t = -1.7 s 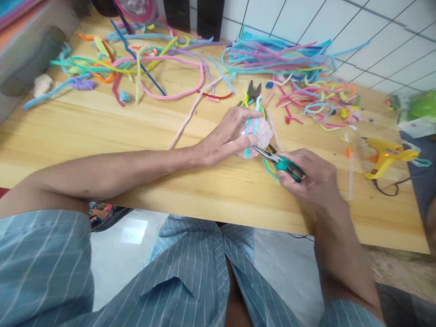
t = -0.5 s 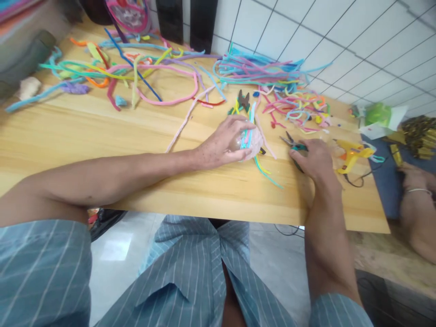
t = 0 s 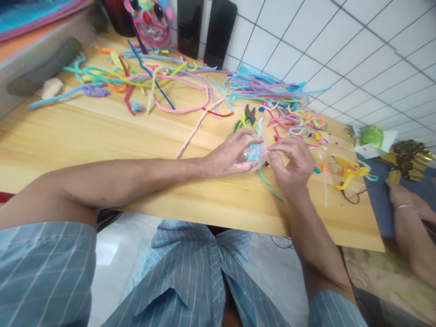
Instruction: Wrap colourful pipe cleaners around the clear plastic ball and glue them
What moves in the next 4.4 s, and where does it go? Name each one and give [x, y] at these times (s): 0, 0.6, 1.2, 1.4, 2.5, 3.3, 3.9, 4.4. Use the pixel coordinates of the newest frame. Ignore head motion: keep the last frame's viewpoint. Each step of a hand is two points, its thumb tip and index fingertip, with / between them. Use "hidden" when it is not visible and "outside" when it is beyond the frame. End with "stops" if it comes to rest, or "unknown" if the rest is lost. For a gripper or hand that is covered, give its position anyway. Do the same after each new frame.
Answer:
clear plastic ball wrapped in pipe cleaners: [253, 152] [252, 152] [254, 154] [253, 154] [253, 156] [253, 160] [255, 165] [255, 166]
left hand: [252, 165]/[264, 143] [253, 165]/[263, 142] [254, 165]/[263, 143] [254, 166]/[263, 143] [255, 169]/[264, 144] [245, 176]/[266, 153] [245, 181]/[266, 160] [245, 182]/[266, 164]
right hand: [269, 152]/[265, 150] [247, 169]/[256, 147] [248, 166]/[253, 150] [247, 166]/[252, 150] [246, 168]/[252, 152] [264, 161]/[265, 143] [268, 157]/[259, 145] [267, 156]/[257, 145]

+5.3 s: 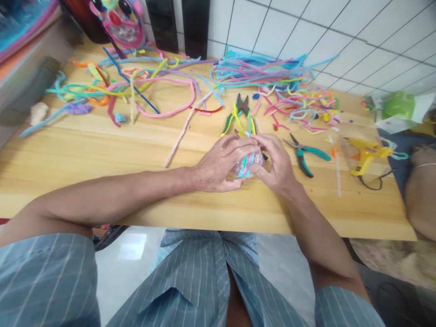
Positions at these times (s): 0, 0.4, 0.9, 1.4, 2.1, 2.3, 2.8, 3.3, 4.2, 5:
left hand: [241, 179]/[261, 150] [244, 184]/[261, 150] [242, 179]/[262, 150] [242, 179]/[255, 141] [244, 176]/[252, 136] [249, 183]/[253, 139] [248, 169]/[247, 142] [251, 176]/[256, 143] [252, 178]/[263, 148] [252, 179]/[260, 146]
right hand: [245, 170]/[246, 137] [246, 169]/[246, 137] [246, 168]/[245, 137] [246, 170]/[245, 137] [243, 174]/[248, 136] [242, 173]/[248, 136] [240, 178]/[244, 143] [258, 161]/[251, 146] [255, 163]/[253, 164] [255, 163]/[255, 161]

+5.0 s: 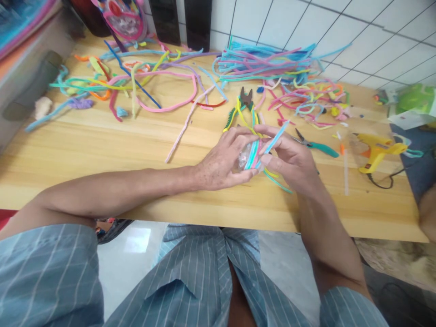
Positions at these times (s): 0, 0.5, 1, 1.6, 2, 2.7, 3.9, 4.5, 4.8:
right hand: [258, 158]/[259, 156] [259, 152]/[259, 148] [258, 151]/[260, 145] [256, 152]/[259, 143] [259, 149]/[262, 143] [259, 150]/[262, 144] stops

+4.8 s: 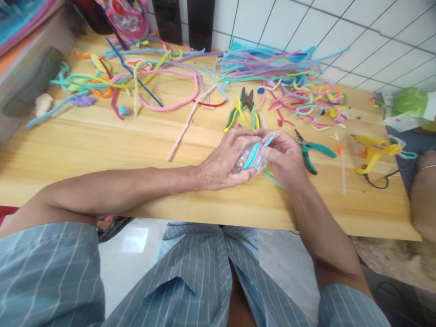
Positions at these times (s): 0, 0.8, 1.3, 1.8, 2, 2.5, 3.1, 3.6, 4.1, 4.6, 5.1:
clear plastic ball wrapped in pipe cleaners: [251, 157] [251, 158] [249, 160] [248, 161] [248, 159] [249, 150] [247, 146] [245, 146] [246, 144] [243, 142] [245, 146]
left hand: [252, 173]/[263, 142] [252, 173]/[262, 145] [251, 176]/[259, 145] [249, 176]/[265, 145] [251, 175]/[263, 146] [252, 157]/[250, 133] [246, 140]/[243, 129] [247, 140]/[245, 128] [250, 143]/[245, 126] [249, 145]/[244, 124] [250, 146]/[249, 129]
right hand: [258, 151]/[261, 144] [257, 153]/[259, 138] [255, 154]/[254, 140] [254, 155]/[250, 141] [255, 153]/[250, 139] [261, 155]/[255, 133] [236, 179]/[251, 132] [235, 172]/[251, 129] [240, 170]/[256, 130] [247, 157]/[250, 135] [246, 159]/[250, 141]

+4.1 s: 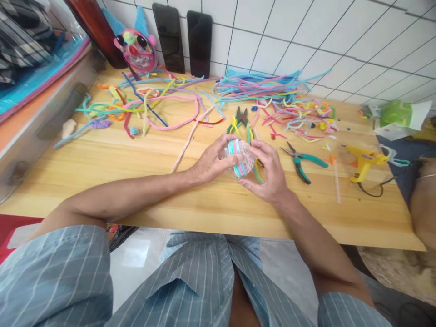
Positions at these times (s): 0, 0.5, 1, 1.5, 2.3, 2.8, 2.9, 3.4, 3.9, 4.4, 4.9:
left hand: [243, 158]/[239, 142] [242, 159]/[238, 140] [243, 160]/[243, 144] [242, 161]/[243, 145] [241, 171]/[245, 147] [241, 168]/[245, 147] [242, 166]/[245, 147] [241, 164]/[243, 146] [240, 164]/[243, 146] [242, 173]/[247, 149] [243, 174]/[248, 150]
right hand: [236, 182]/[247, 147] [242, 170]/[243, 151] [241, 171]/[243, 156] [240, 171]/[242, 155] [241, 171]/[243, 158] [240, 171]/[240, 156] [240, 172]/[239, 156] [240, 174]/[239, 154] [240, 174]/[240, 153] [239, 176]/[238, 156] [238, 182]/[239, 154]

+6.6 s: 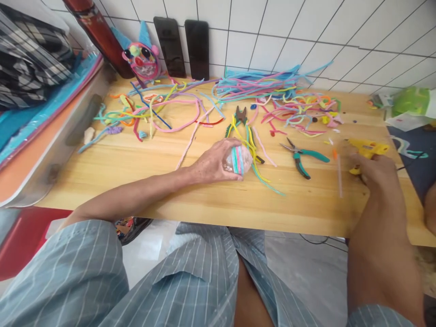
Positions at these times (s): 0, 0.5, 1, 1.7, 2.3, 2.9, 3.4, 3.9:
yellow hot glue gun: [347, 161] [314, 171] [282, 174] [282, 177] [280, 175] [276, 181] [274, 184] [273, 184]
left hand: [240, 182]/[241, 146] [242, 182]/[238, 142] [243, 184]/[239, 140] [241, 183]/[240, 136] stops

